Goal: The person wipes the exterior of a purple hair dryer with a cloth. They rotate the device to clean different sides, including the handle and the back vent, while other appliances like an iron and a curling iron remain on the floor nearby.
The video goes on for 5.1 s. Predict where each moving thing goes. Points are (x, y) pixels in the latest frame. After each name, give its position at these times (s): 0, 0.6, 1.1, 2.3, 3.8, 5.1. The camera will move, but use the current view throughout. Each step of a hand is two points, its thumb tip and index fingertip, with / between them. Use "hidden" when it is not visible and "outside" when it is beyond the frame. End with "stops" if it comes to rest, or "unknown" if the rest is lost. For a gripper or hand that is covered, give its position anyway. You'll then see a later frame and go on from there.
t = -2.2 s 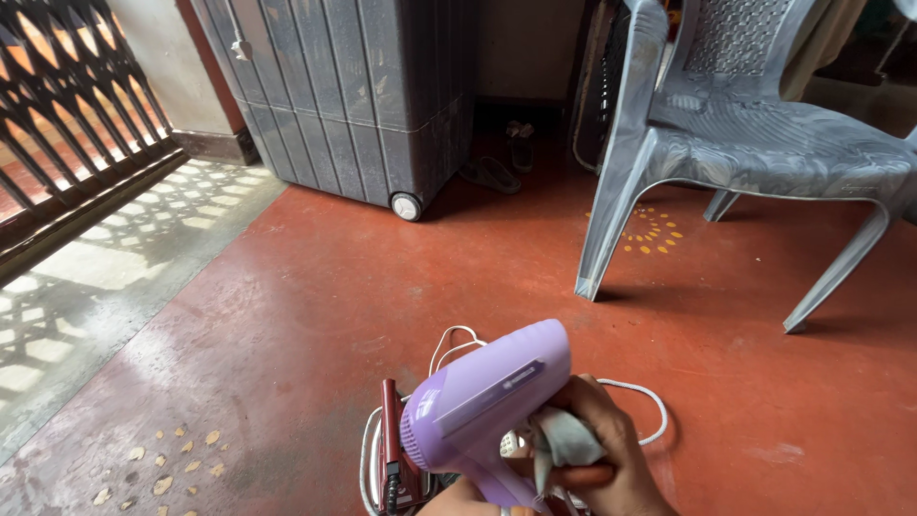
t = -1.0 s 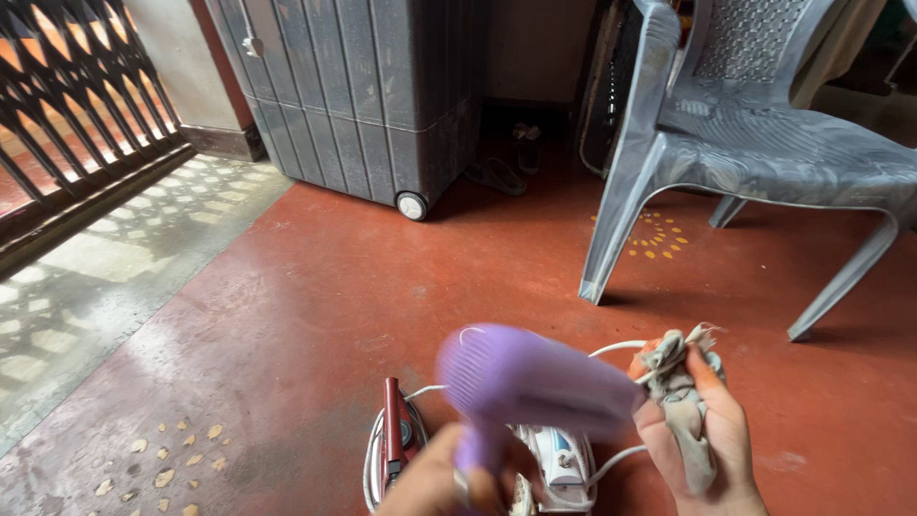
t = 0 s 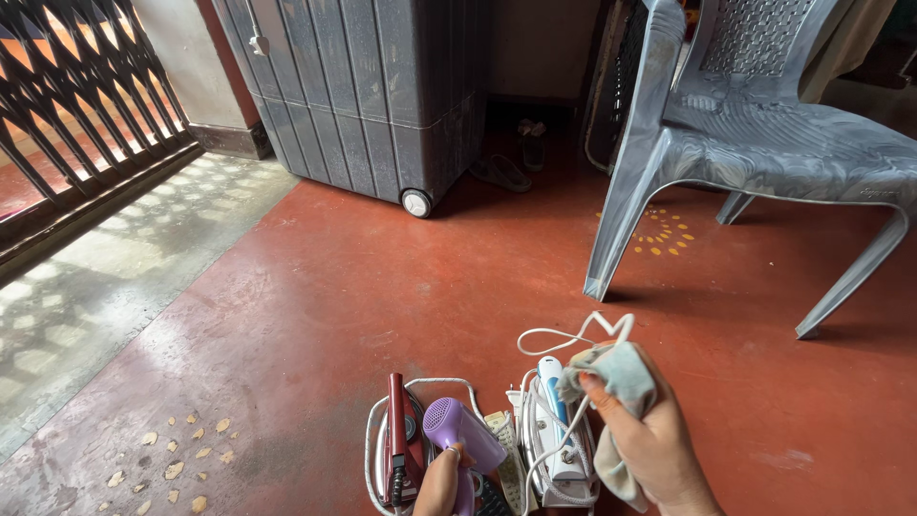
purple hair dryer: (460, 436) (435, 430) (414, 459) stops
pale grey-green cloth: (616, 401) (565, 411) (542, 412) (694, 377) (595, 406) (559, 414)
white hair dryer cord with plug: (573, 340) (511, 348) (505, 355) (561, 390) (521, 410) (498, 453)
left hand: (457, 444)/(471, 457) (474, 453)/(459, 441) (534, 422)/(544, 426) (450, 436)/(455, 441) (471, 418)/(459, 439) (472, 445)/(466, 417)
right hand: (589, 378)/(588, 365) (551, 400)/(546, 396) (568, 405)/(540, 396) (690, 346)/(672, 339) (609, 371)/(588, 356) (555, 401)/(544, 384)

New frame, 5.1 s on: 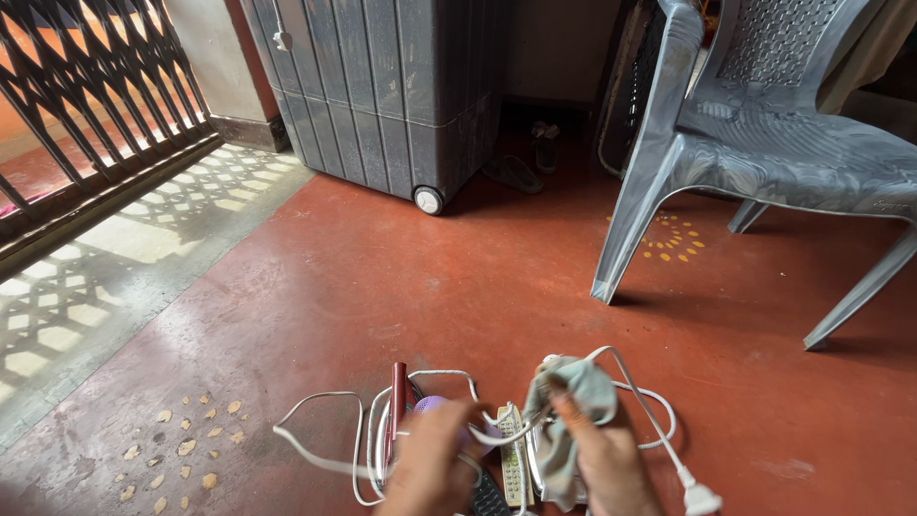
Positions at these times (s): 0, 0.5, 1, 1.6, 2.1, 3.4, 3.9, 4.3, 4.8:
pale grey-green cloth: (567, 409) (638, 393) (566, 412) (581, 427) (530, 450) (538, 419) (503, 439) (498, 447) (543, 438)
white hair dryer cord with plug: (509, 436) (524, 387) (526, 437) (537, 442) (498, 402) (502, 402) (483, 418) (480, 435) (487, 406)
left hand: (482, 434)/(476, 407) (438, 401)/(434, 407) (523, 443)/(532, 426) (528, 455)/(524, 479) (488, 419)/(513, 398) (501, 434)/(494, 405) (495, 436)/(477, 420) (495, 447)/(478, 431) (489, 428)/(482, 410)
right hand: (564, 395)/(554, 379) (649, 359)/(631, 352) (562, 396)/(560, 379) (615, 373)/(581, 379) (516, 433)/(516, 412) (524, 409)/(515, 399) (499, 448)/(500, 401) (487, 462)/(489, 416) (518, 435)/(525, 400)

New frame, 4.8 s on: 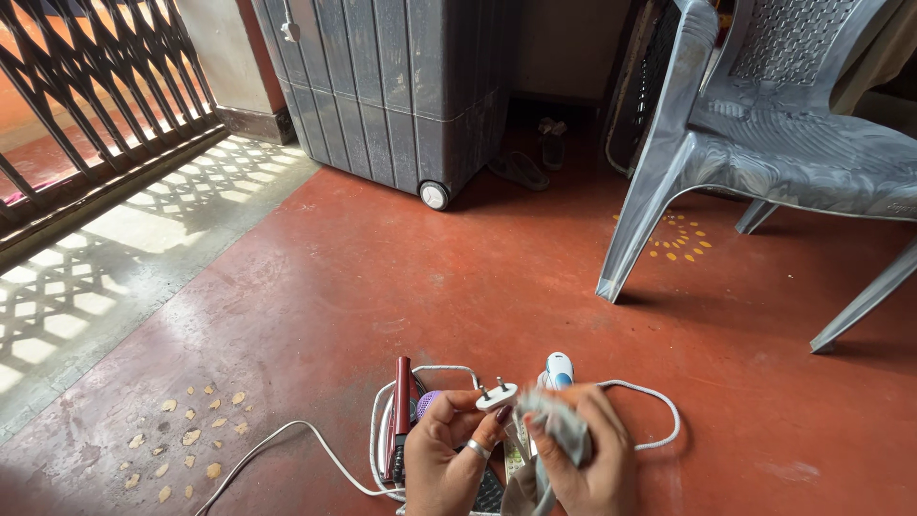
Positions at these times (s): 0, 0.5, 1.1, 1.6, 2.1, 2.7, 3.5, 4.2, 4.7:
pale grey-green cloth: (553, 430) (548, 429) (541, 421) (535, 434) (522, 405) (529, 401) (518, 411) (582, 376) (539, 393)
white hair dryer cord with plug: (496, 397) (515, 410) (502, 375) (554, 358) (522, 472) (531, 477) (537, 486) (547, 419) (536, 478)
left hand: (498, 419)/(490, 402) (522, 431)/(521, 405) (501, 418)/(500, 389) (506, 417)/(519, 390) (517, 435)/(533, 426) (527, 439)/(543, 436) (520, 444)/(533, 435) (519, 433)/(533, 452) (521, 441)/(528, 434)
right hand: (528, 427)/(536, 392) (536, 414)/(539, 389) (572, 396)/(550, 379) (545, 403)/(532, 392) (556, 395)/(543, 388) (576, 395)/(557, 377) (556, 403)/(537, 384) (614, 377)/(593, 375) (576, 385)/(556, 384)

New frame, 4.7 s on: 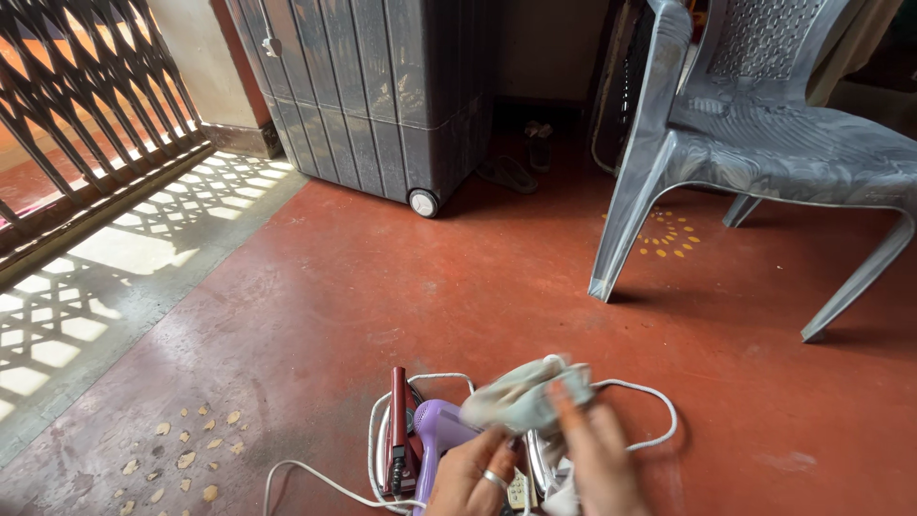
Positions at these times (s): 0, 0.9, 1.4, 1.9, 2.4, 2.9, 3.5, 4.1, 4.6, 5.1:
pale grey-green cloth: (526, 398) (550, 381) (609, 362) (573, 372) (508, 404) (499, 411) (516, 396) (590, 361) (620, 354) (551, 380)
white hair dryer cord with plug: (526, 484) (515, 415) (553, 408) (549, 423) (564, 331) (578, 357) (591, 378) (521, 391) (554, 408) (520, 420)
left hand: (509, 448)/(516, 441) (504, 433)/(507, 434) (518, 453)/(514, 455) (518, 455)/(515, 450) (505, 445)/(503, 436) (507, 436)/(502, 417) (497, 437)/(496, 421) (491, 420)/(486, 419) (509, 438)/(504, 441) (517, 439)/(511, 438)
right hand: (562, 389)/(543, 389) (577, 385)/(561, 381) (633, 371)/(612, 361) (606, 378)/(587, 362) (548, 394)/(536, 391) (536, 400)/(523, 378) (559, 398)/(547, 393) (616, 371)/(595, 357) (638, 368)/(614, 353) (577, 387)/(557, 377)

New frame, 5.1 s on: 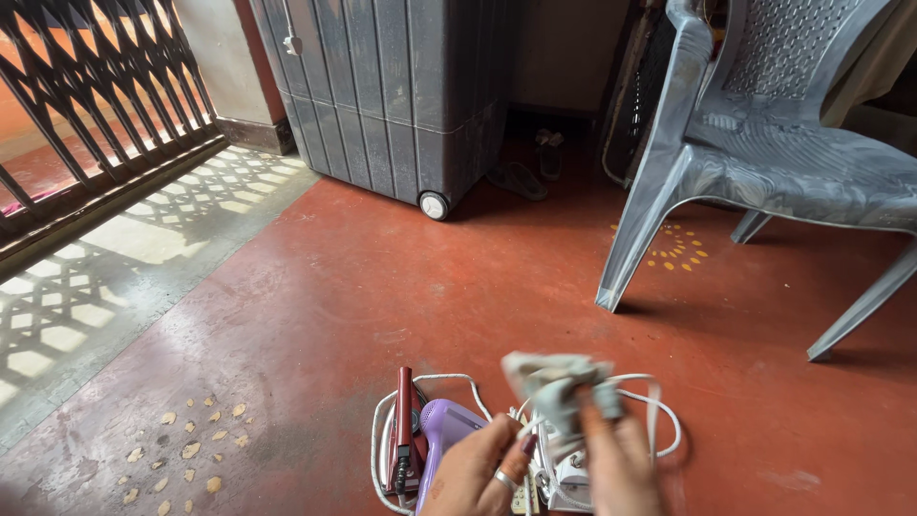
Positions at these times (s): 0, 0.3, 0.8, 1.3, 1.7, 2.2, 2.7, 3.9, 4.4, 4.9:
purple hair dryer: (446, 429) (446, 429) (446, 429) (441, 406) (439, 402) (452, 426) (446, 423) (513, 350) (578, 361) (532, 371)
pale grey-green cloth: (560, 387) (585, 375) (642, 362) (549, 384) (536, 404) (601, 374) (538, 421) (533, 436) (572, 445) (636, 366)
white hair dryer cord with plug: (530, 426) (695, 391) (566, 413) (627, 408) (624, 416) (512, 412) (473, 459) (608, 478) stops
left hand: (527, 444)/(520, 443) (535, 460)/(528, 455) (529, 463)/(518, 463) (504, 439)/(506, 421) (504, 451)/(505, 424) (469, 425)/(459, 402) (438, 417)/(450, 420) (522, 486)/(509, 385) (540, 500)/(530, 382) (516, 450)/(527, 403)
right hand: (587, 395)/(566, 384) (606, 388)/(588, 375) (662, 370)/(648, 351) (559, 399)/(545, 382) (528, 419)/(522, 396) (600, 387)/(578, 366) (543, 436)/(523, 412) (513, 437)/(530, 400) (552, 412)/(555, 415) (642, 362)/(648, 341)

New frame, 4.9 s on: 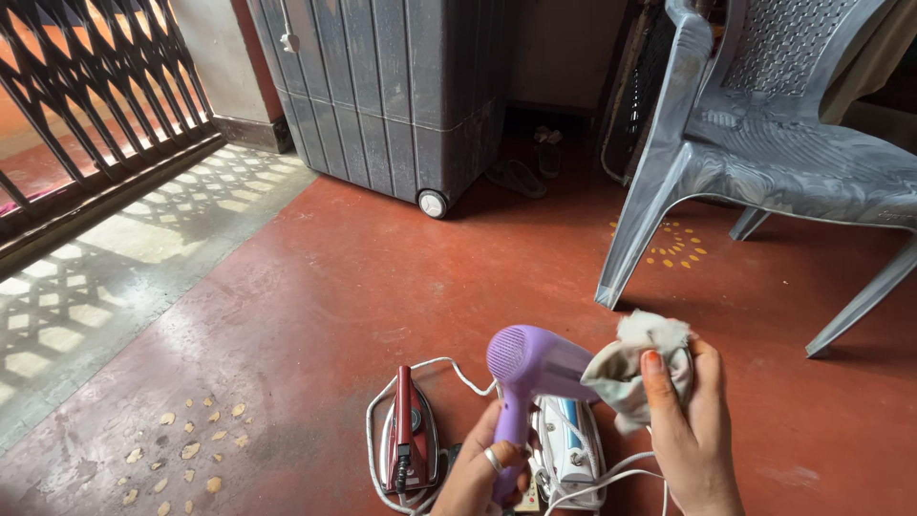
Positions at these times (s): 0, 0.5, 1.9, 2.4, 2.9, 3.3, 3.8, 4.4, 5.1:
purple hair dryer: (533, 373) (560, 420) (493, 371) (585, 468) (579, 399) (582, 455) (515, 410) (542, 402) (558, 422)
pale grey-green cloth: (638, 365) (619, 386) (598, 383) (600, 419) (534, 413) (597, 398) (546, 403) (609, 397) (616, 421)
left hand: (517, 451)/(528, 403) (556, 487)/(564, 457) (528, 448)/(517, 420) (555, 509)/(565, 492) (547, 489)/(554, 474) (568, 499)/(575, 482) (541, 470)/(550, 444) (549, 469)/(556, 444) (548, 485)/(557, 462)
right hand: (644, 362)/(649, 341) (660, 375)/(629, 356) (650, 380)/(643, 351) (615, 389)/(578, 415) (513, 456)/(518, 439) (601, 391)/(577, 409) (532, 433)/(542, 382) (624, 382)/(596, 365) (633, 385)/(601, 369)

